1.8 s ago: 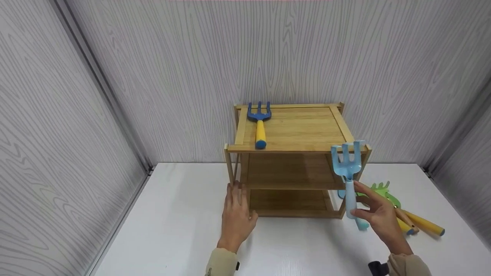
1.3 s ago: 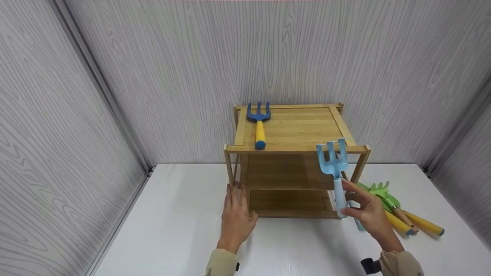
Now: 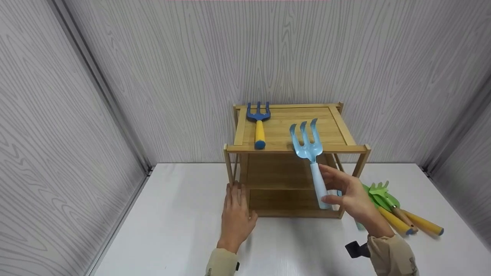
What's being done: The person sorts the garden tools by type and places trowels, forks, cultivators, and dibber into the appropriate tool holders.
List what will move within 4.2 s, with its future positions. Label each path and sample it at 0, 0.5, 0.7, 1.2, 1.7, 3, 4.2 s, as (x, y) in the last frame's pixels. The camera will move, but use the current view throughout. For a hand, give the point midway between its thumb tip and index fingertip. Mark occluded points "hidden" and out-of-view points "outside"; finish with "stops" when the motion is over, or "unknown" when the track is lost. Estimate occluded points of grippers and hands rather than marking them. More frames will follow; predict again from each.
light blue garden fork: (313, 161) (312, 148) (309, 144) (307, 136) (304, 129) (292, 122) (291, 123)
right hand: (316, 178) (314, 163) (312, 157) (309, 147) (306, 138) (293, 125) (309, 126)

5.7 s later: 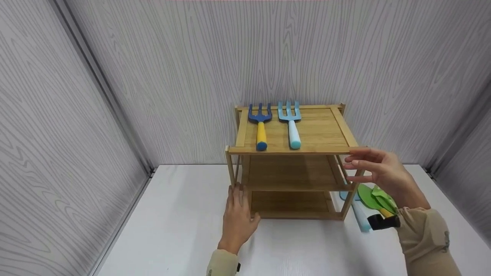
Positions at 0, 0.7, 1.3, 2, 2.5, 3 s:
right hand: (345, 154) (356, 170) (366, 176) (375, 184) (387, 189) (395, 192)

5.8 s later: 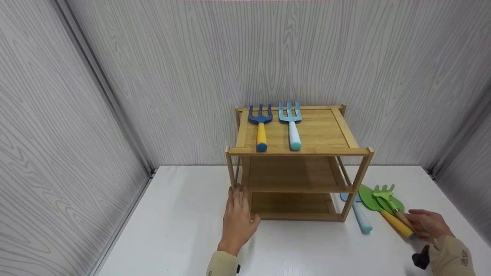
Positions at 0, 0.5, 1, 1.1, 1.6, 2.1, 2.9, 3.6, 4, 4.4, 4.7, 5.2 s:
green rake with wooden handle: hidden hidden (394, 209) (394, 210) (395, 211) (397, 206) (399, 200) (393, 196) (394, 191) (392, 187) (390, 183) (391, 181)

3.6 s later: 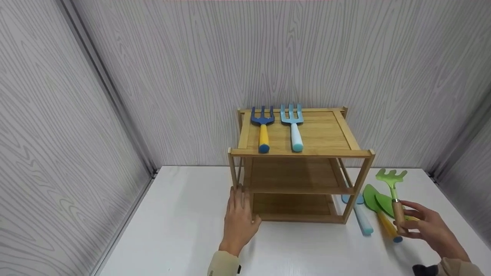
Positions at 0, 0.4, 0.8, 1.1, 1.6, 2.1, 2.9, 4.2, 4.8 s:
green rake with wooden handle: (394, 199) (395, 193) (393, 190) (391, 185) (392, 183) (393, 178) (382, 171) (364, 158) (354, 151)
right hand: (397, 209) (394, 204) (389, 201) (389, 196) (388, 193) (390, 186) (381, 180) (364, 169) (356, 163)

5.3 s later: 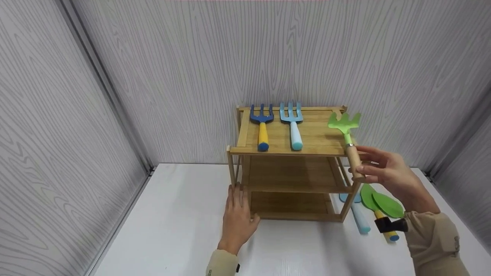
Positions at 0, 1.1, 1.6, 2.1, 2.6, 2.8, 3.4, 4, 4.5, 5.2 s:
green rake with wooden handle: (349, 143) (332, 124) (325, 121) stops
right hand: (352, 154) (335, 128) (328, 124) (331, 123) (342, 125) (349, 126) (374, 135) (389, 151) (388, 162) (386, 179)

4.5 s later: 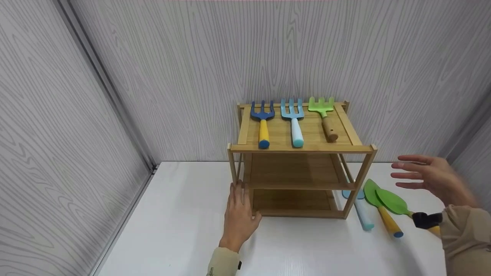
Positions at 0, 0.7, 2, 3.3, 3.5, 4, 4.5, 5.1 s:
right hand: (391, 158) (389, 175) (378, 190) (368, 200) (367, 201) (364, 202) (360, 203) (358, 203)

